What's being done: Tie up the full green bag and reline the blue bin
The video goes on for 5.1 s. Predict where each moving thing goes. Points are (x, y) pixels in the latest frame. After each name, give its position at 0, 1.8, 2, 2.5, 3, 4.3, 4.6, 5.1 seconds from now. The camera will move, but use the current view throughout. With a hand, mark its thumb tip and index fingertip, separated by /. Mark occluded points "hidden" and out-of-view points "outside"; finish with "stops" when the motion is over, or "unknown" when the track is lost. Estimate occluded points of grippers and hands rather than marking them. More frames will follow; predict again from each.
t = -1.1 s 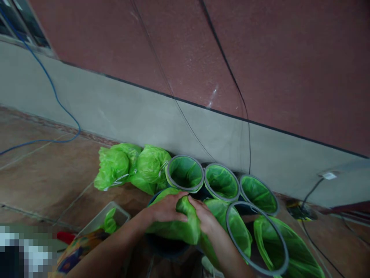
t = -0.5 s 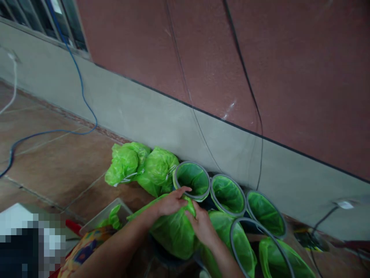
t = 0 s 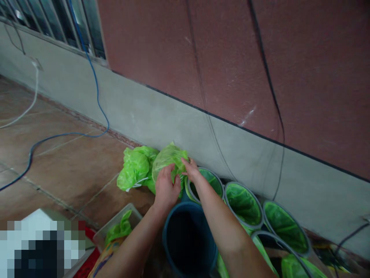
full green bag: (171, 161) (157, 154) stops
empty green bin liner: (119, 229) hidden (158, 213) outside outside outside outside outside
right hand: (181, 160)/(182, 159) outside (213, 263)/(208, 256) outside unknown

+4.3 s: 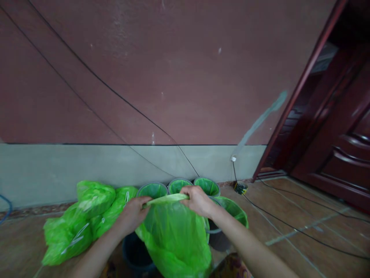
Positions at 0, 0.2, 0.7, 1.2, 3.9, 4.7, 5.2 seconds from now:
empty green bin liner: (175, 233) (180, 222) (179, 205) (174, 227) (153, 258) outside (140, 266)
left hand: (151, 208)/(154, 212) (131, 208)/(139, 202) (134, 175)/(132, 171) (140, 213)/(141, 211) unknown
right hand: (182, 203)/(181, 203) (205, 191)/(198, 188) (229, 173)/(221, 164) (213, 252)/(207, 240) (180, 254)/(179, 249) (174, 241)/(165, 251) (197, 223)/(193, 214)

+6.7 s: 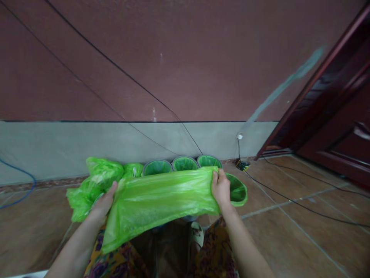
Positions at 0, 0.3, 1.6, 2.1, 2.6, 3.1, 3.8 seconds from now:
empty green bin liner: (163, 201) (172, 208) (168, 203) (167, 201) (165, 194) (151, 196) (156, 204)
left hand: (118, 182)/(122, 188) (142, 224)/(143, 222) (110, 194)/(117, 200) (129, 205)/(128, 189) (123, 194)/(122, 196) (107, 200)/(109, 195) (159, 200)/(157, 201)
right hand: (215, 172)/(213, 173) (215, 172)/(215, 174) (223, 196)/(223, 194) (212, 188)/(212, 184) (210, 186)/(210, 187) (194, 191)/(191, 187) (174, 201)/(171, 199)

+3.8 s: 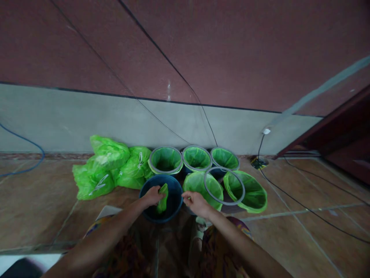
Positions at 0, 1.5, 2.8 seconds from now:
right hand: (184, 200)/(180, 197) (172, 180)/(171, 183) (167, 189)/(170, 191)

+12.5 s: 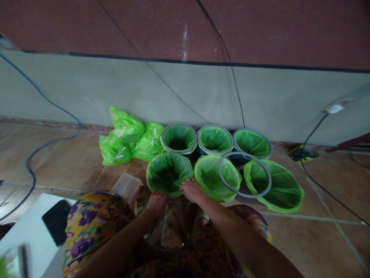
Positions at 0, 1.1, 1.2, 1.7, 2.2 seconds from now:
left hand: (164, 198)/(166, 199) (162, 194)/(167, 193) (161, 194)/(165, 192) (172, 197)/(175, 195) (166, 200)/(168, 203)

